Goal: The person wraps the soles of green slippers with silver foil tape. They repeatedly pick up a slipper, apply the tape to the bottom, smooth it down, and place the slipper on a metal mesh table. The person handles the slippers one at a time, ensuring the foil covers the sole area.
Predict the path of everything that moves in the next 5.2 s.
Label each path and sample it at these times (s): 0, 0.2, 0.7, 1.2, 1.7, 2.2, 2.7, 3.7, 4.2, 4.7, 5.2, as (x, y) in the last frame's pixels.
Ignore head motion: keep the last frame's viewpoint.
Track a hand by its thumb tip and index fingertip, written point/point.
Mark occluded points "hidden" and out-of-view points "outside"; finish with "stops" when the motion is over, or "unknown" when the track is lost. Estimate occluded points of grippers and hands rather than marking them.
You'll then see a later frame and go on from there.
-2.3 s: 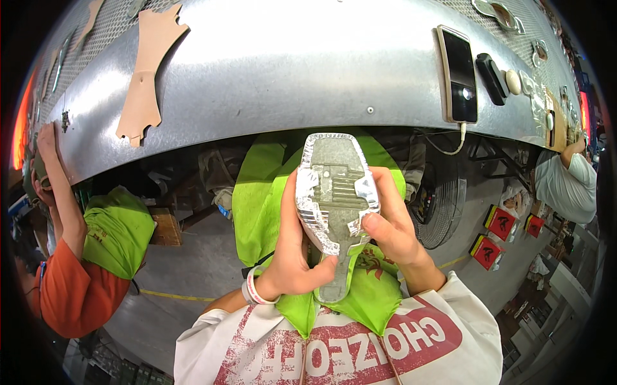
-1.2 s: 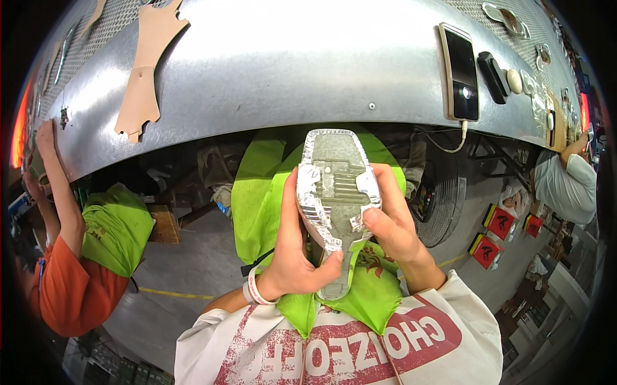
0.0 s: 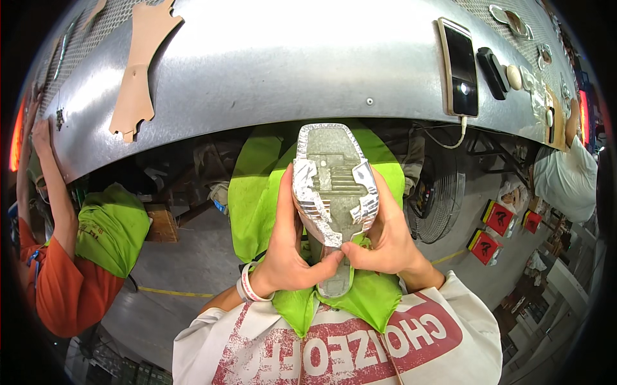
silver slide sandal: (334, 199) (334, 199) (332, 198) (325, 199) (288, 145) outside outside outside stops
green shoe last: (313, 246) (313, 247) (313, 246) (297, 218) (281, 186) (325, 200) (208, 40) (166, 61) stops
pair of silver straps with tan backing: hidden hidden hidden hidden hidden hidden hidden hidden (98, 70) (86, 80) (86, 80)
left hand: (336, 253)/(291, 165) (335, 253)/(290, 166) (335, 254)/(288, 165) (312, 261)/(330, 199) (319, 210)/(309, 160) (328, 253)/(308, 196) (205, 94)/(173, 64) unknown
right hand: (345, 249)/(358, 162) (344, 249)/(359, 161) (344, 250)/(358, 160) (342, 257)/(350, 158) (321, 230)/(348, 185) (480, 9)/outside outside unknown

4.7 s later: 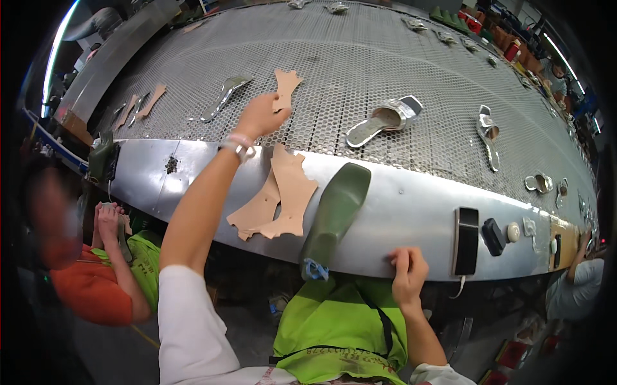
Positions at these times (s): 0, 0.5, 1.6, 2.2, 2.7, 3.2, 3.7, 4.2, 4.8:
green shoe last: (335, 217) (335, 217) (335, 217) (385, 267) (348, 322) (347, 324) (360, 314) (359, 309) (359, 309)
silver strap with tan backing: (284, 90) (231, 78) (295, 212) (370, 324) (312, 288) (305, 296) (342, 295) (355, 314) (357, 309)
silver-edged grey insole: (225, 98) (208, 101) (378, 296) (405, 225) (358, 278) (355, 282) (370, 273) (363, 274) (363, 274)
left hand: (289, 111)/(277, 100) (231, 100)/(223, 94) (302, 246)/(290, 225) (355, 329)/(351, 298) (334, 313)/(327, 299) (333, 311)/(324, 300) (320, 311)/(328, 293) (329, 313)/(322, 305) (326, 288)/(329, 294)
right hand: (403, 252)/(396, 256) (389, 267)/(385, 265) (394, 280)/(381, 267) (394, 270)/(377, 252) (364, 310)/(341, 304) (368, 312)/(328, 317) (365, 322)/(383, 302) (386, 311)/(383, 309) (378, 296)/(369, 297)

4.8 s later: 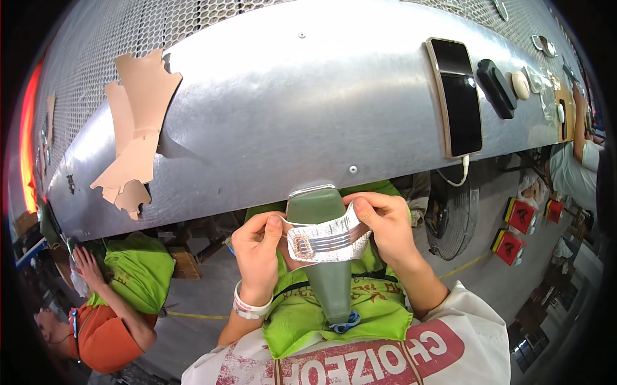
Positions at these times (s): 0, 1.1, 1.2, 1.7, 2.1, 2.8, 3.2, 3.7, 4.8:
green shoe last: (325, 258) (328, 320) (327, 316) (352, 302) (351, 310) (350, 312) (354, 306) (373, 297) (293, 305)
silver strap with tan backing: (326, 241) (330, 296) (324, 292) (340, 285) (344, 296) (330, 300) (341, 282) (374, 262) (282, 278)
silver-edged grey insole: (311, 189) (297, 278) (298, 266) (353, 247) (349, 262) (353, 267) (365, 250) (399, 235) (242, 263)
left hand: (275, 217)/(285, 217) (274, 244)/(288, 251) (272, 243)/(283, 249) (328, 266)/(319, 263) (328, 284)/(319, 283) (338, 276)/(332, 276) (328, 292)/(334, 254) (347, 277)/(349, 278) (281, 317)/(301, 260)
right hand: (353, 202)/(343, 203) (320, 291)/(320, 275) (328, 296)/(331, 271) (388, 258)/(362, 219) (372, 266)/(361, 236) (376, 281)/(358, 245) (413, 261)/(350, 231) (442, 230)/(393, 229) (327, 289)/(328, 279)

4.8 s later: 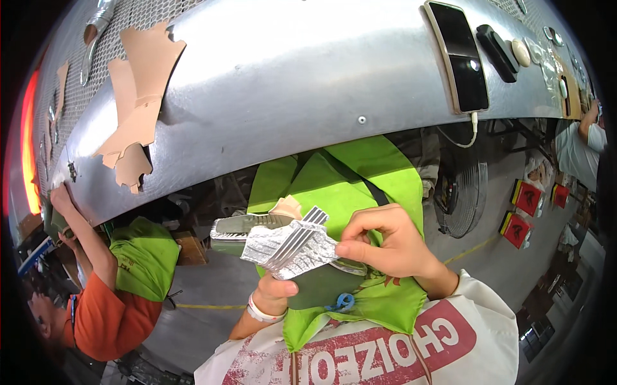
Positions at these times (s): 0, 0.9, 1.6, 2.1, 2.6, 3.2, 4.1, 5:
green shoe last: (304, 274) (315, 247) (340, 243) (342, 237) (342, 232) (342, 234) (346, 241) (328, 245)
silver strap with tan backing: (292, 245) (307, 236) (330, 241) (331, 234) (333, 227) (333, 230) (335, 240) (318, 250)
silver-edged grey insole: (249, 227) (314, 236) (333, 235) (333, 232) (333, 227) (334, 230) (337, 237) (324, 239)
left hand: (291, 289)/(312, 228) (249, 236)/(284, 204) (292, 237)/(300, 197) (300, 242)/(299, 196) (317, 254)/(300, 193) (334, 271)/(299, 197) (301, 247)/(307, 194) (318, 296)/(343, 234)
right hand: (341, 255)/(342, 245) (366, 239)/(330, 200) (353, 239)/(341, 189) (351, 259)/(342, 189) (354, 261)/(341, 187) (351, 273)/(348, 190) (367, 244)/(348, 205) (361, 250)/(342, 204)

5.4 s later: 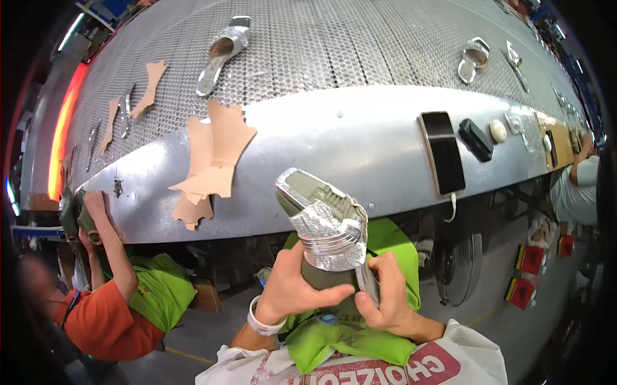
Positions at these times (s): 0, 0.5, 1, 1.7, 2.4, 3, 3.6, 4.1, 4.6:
green shoe last: (323, 265) (319, 180) (280, 156) stops
pair of silver straps with tan backing: (220, 154) (220, 154) (215, 144) (185, 159) (129, 202) (169, 237) (147, 217) (156, 252) (147, 251)
silver strap with tan backing: (330, 236) (295, 2) stops
silver-edged grey insole: (335, 217) (295, 17) stops
left hand: (352, 293)/(340, 247) (311, 236)/(283, 208) (223, 175)/(206, 149) (184, 189)/(174, 171) (137, 219)/(130, 196) (146, 226)/(148, 217) (138, 240)/(134, 195) (136, 233)/(138, 232) (131, 235)/(131, 229)
right hand: (354, 295)/(367, 264) (370, 42)/(362, 54) (345, 61)/(343, 74) (328, 66)/(330, 77) (316, 67)/(318, 78) (307, 67)/(310, 79) (297, 69)/(301, 80) (290, 71)/(295, 81) (283, 73)/(288, 82)

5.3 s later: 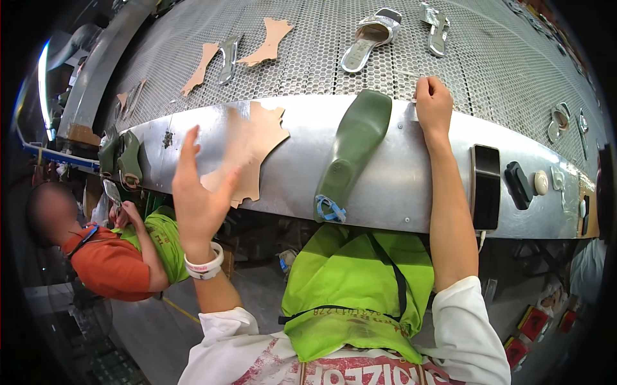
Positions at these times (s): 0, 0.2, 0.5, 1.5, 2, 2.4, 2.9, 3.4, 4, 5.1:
green shoe last: (354, 152) (354, 152) (354, 152) (354, 152) (354, 152) (378, 227) (338, 285) (333, 260) (333, 260) (314, 306)
silver strap with tan backing: (268, 42) (268, 42) (268, 42) (259, 15) (335, 143) (304, 219) (290, 230) (324, 266) (338, 265) (320, 290)
silver-edged grey insole: (228, 60) (228, 60) (228, 60) (283, 26) (418, 192) (409, 167) (345, 223) (343, 219) (343, 219) (307, 261)
left hand: (218, 165)/(194, 132) (211, 158)/(198, 136) (261, 72)/(251, 60) (262, 41)/(275, 41) (325, 194)/(303, 161) (329, 276)/(329, 245) (321, 259)/(313, 246) (302, 280)/(315, 249) (305, 242)/(308, 243) (289, 248)/(294, 259)
right hand: (422, 80)/(419, 89) (420, 79)/(417, 90) (427, 75)/(415, 90) (386, 69)/(371, 69) (411, 202)/(407, 179) (383, 236)/(363, 222) (343, 274)/(323, 266) (341, 290)/(338, 278) (374, 253)/(370, 251) (329, 274)/(332, 275)

